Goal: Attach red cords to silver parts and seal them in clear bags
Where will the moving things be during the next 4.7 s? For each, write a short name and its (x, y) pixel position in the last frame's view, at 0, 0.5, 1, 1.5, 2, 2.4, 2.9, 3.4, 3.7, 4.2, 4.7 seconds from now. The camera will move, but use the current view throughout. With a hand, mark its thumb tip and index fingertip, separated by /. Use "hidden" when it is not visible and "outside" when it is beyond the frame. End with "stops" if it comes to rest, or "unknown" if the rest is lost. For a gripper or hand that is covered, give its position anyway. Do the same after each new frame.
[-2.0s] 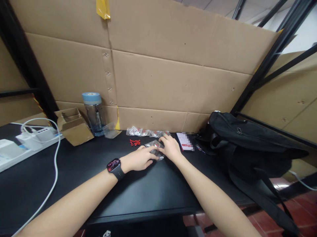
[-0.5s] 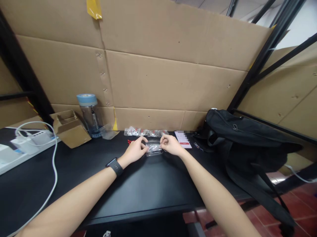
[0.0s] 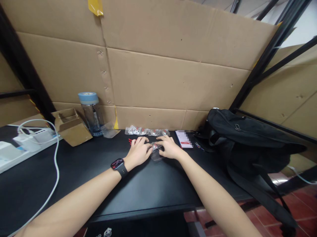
clear bag with silver parts: (155, 147) (152, 139) (149, 133) (148, 128) (147, 130) (146, 132) (146, 132) (146, 132) (146, 132) hidden hidden
round silver disc: hidden hidden (168, 147) (168, 147) (168, 147) (167, 147) (168, 146) (166, 140) (163, 139) (156, 136) (151, 139)
left hand: (153, 148)/(153, 148) (150, 140)/(151, 139) (147, 134)/(148, 128) (146, 128)/(148, 127) (148, 129)/(148, 126) (149, 140)/(151, 141) (133, 144)/(135, 141) (138, 141)/(138, 143) (139, 141)/(138, 142) (147, 138)/(147, 139) (149, 139)/(150, 139)
right hand: (159, 149)/(154, 145) (157, 139)/(156, 136) (163, 133)/(163, 133) (169, 132)/(169, 130) (168, 135)/(167, 133) (170, 152)/(164, 143) (170, 151)/(165, 144) (167, 146)/(163, 139) (165, 146)/(162, 139) (157, 142)/(157, 134) (151, 146)/(154, 137)

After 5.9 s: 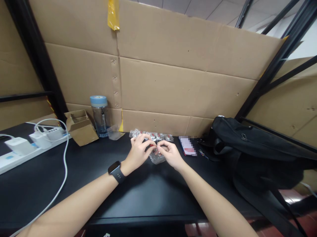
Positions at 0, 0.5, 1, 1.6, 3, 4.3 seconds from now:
round silver disc: (156, 148) (154, 147) (145, 169) (141, 170) stops
round silver disc: hidden hidden hidden (171, 152) (155, 144) (155, 149)
short red cord: (155, 147) (157, 147) (147, 165) (142, 166) stops
short red cord: hidden hidden hidden (134, 145) (152, 143) (157, 148)
left hand: (155, 146)/(155, 147) (154, 152)/(156, 145) (148, 167)/(147, 167) (131, 147)/(134, 145) (153, 146)/(155, 147) (151, 143)/(151, 144)
right hand: (157, 147)/(158, 148) (161, 147)/(161, 149) (167, 150)/(164, 146) (170, 156)/(167, 150) (155, 153)/(158, 144) (158, 149)/(159, 151)

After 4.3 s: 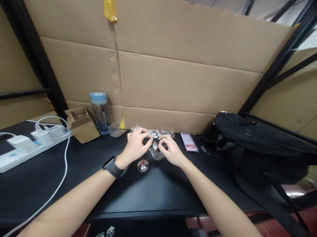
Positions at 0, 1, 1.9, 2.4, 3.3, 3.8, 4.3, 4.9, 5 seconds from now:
round silver disc: (143, 166) (143, 166) (164, 135) (160, 137) (159, 140) (160, 141) (158, 140) (173, 144) (174, 147)
round silver disc: (156, 145) (137, 149) (152, 139) (154, 135) (157, 140) (157, 141) (156, 140) (171, 146) (172, 149)
short red cord: (143, 163) (143, 163) (167, 135) hidden hidden hidden (161, 141) (175, 143) (175, 145)
short red cord: (158, 145) hidden (148, 137) (150, 135) hidden hidden (153, 140) (171, 144) (172, 146)
left hand: (152, 140)/(152, 141) (136, 148)/(135, 150) (149, 137)/(150, 140) (153, 135)/(154, 138) (157, 139)/(156, 143) (157, 141)/(157, 143) (156, 141)/(156, 143) (159, 167)/(166, 161) (159, 168)/(166, 161)
right hand: (159, 145)/(160, 148) (155, 158)/(149, 152) (169, 135)/(167, 137) (163, 139)/(161, 140) (161, 141)/(160, 142) (161, 143)/(161, 139) (160, 145)/(158, 139) (172, 150)/(170, 147) (174, 154)/(173, 151)

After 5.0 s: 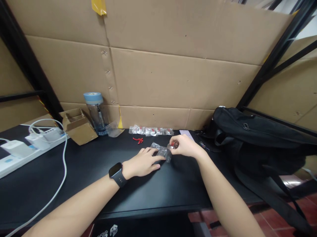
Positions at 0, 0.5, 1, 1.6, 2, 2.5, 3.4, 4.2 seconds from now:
small clear plastic bag: (161, 151) (159, 152) (157, 150) (158, 150) (158, 153) (157, 152) (155, 145) (156, 145)
round silver disc: (173, 145) (168, 152) (165, 152) (160, 152) (159, 151) (158, 150) (156, 145) (156, 144)
round silver disc: (171, 146) (167, 153) (164, 153) (159, 153) (158, 152) (157, 151) (154, 145) (155, 145)
left hand: (159, 166)/(166, 159) (158, 168)/(166, 162) (160, 168)/(166, 161) (155, 167)/(162, 161) (153, 168)/(163, 162) (152, 155)/(153, 149) (147, 147)/(151, 142) (151, 145)/(152, 144)
right hand: (173, 152)/(172, 149) (168, 158)/(168, 154) (169, 157)/(166, 153) (162, 156)/(161, 145) (159, 151)/(158, 142) (166, 152)/(161, 147) (162, 147)/(158, 142) (157, 148)/(156, 144)

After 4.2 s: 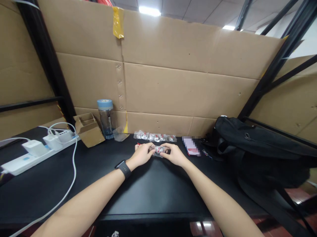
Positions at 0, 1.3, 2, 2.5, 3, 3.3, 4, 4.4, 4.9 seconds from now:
small clear plastic bag: (159, 151) (154, 137) hidden hidden hidden hidden hidden hidden hidden
round silver disc: hidden (174, 151) (163, 140) (157, 143) (156, 143) (156, 143) (161, 157) (162, 161) (162, 161)
short red cord: hidden (145, 145) (154, 141) (155, 143) (154, 143) (158, 142) (163, 154) (162, 159) (162, 159)
left hand: (155, 150)/(155, 149) (144, 146)/(142, 148) (153, 142)/(155, 143) (155, 142)/(156, 144) (154, 144)/(154, 144) (154, 143)/(154, 142) (139, 145)/(141, 143) (140, 144)/(138, 146) (149, 147)/(150, 145)
right hand: (160, 153)/(159, 149) (177, 157)/(171, 150) (162, 149)/(163, 138) (158, 149)/(160, 139) (156, 149)/(159, 140) (159, 145)/(159, 143) (165, 152)/(165, 154) (175, 158)/(170, 150) (175, 154)/(173, 150)

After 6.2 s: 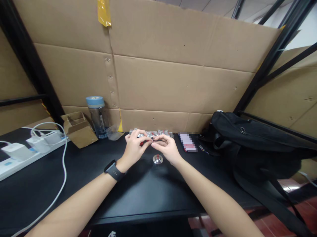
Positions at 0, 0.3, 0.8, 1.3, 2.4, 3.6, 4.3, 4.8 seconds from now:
round silver disc: (158, 159) (158, 159) (158, 159) (158, 159) (160, 135) (153, 145) (161, 138) (168, 138)
round silver disc: (153, 140) (152, 142) (152, 147) (149, 151) (149, 140) (151, 145) (160, 138) (166, 138)
short red cord: (158, 157) (158, 157) (158, 157) (158, 157) (163, 136) (156, 145) (164, 139) (170, 139)
short red cord: (151, 140) (152, 141) (155, 146) (153, 151) (147, 140) (150, 146) (158, 139) (165, 139)
empty clear plastic bag: hidden hidden hidden hidden hidden (114, 135) (118, 133) (159, 152)
left hand: (150, 141)/(151, 142) (150, 141)/(151, 142) (148, 140)/(151, 139) (154, 154)/(154, 153) (149, 141)/(148, 143) (146, 141)/(145, 143) (119, 128)/(119, 130) (156, 162)/(156, 161)
right hand: (153, 146)/(156, 141) (153, 143)/(153, 141) (156, 146)/(156, 148) (156, 148)/(155, 150) (163, 136)/(163, 136) (151, 149)/(152, 140) (160, 142)/(160, 134) (164, 143)/(165, 133)

